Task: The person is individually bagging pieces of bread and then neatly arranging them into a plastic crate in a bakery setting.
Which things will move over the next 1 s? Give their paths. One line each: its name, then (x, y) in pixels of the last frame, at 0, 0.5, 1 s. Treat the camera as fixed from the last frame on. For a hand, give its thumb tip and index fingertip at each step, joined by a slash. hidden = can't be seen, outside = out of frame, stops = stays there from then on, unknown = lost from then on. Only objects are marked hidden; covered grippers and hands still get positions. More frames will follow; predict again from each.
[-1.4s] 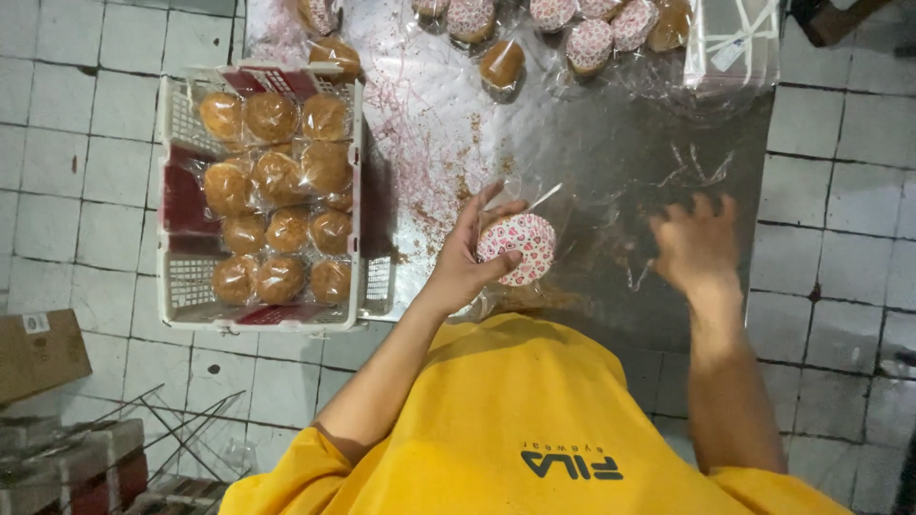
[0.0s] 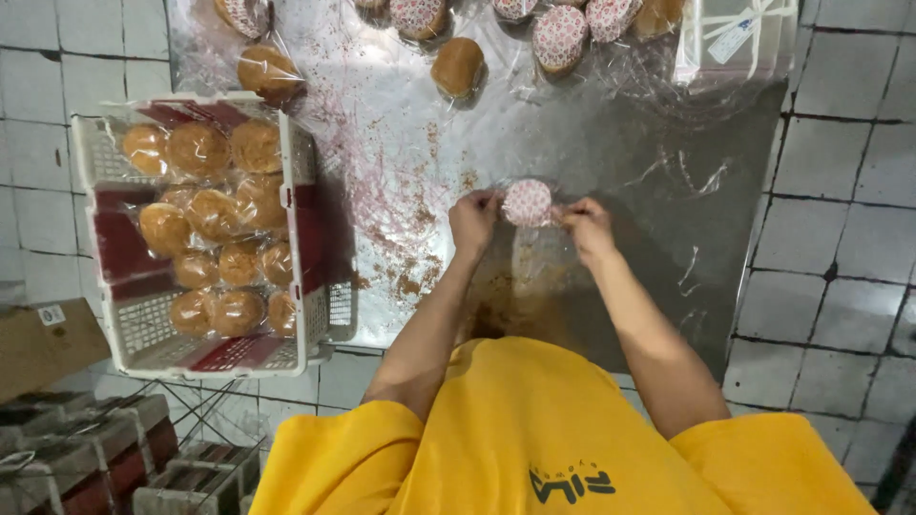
bagged bun in floral paper cup: (528, 203) (412, 192) (257, 237)
bagged bun in floral paper cup: (560, 39) (548, 47) (514, 195)
left hand: (502, 195)/(500, 199) (405, 209)/(384, 183) (287, 260)/(253, 217)
right hand: (554, 209)/(565, 211) (531, 91)/(549, 48) (501, 206)/(530, 172)

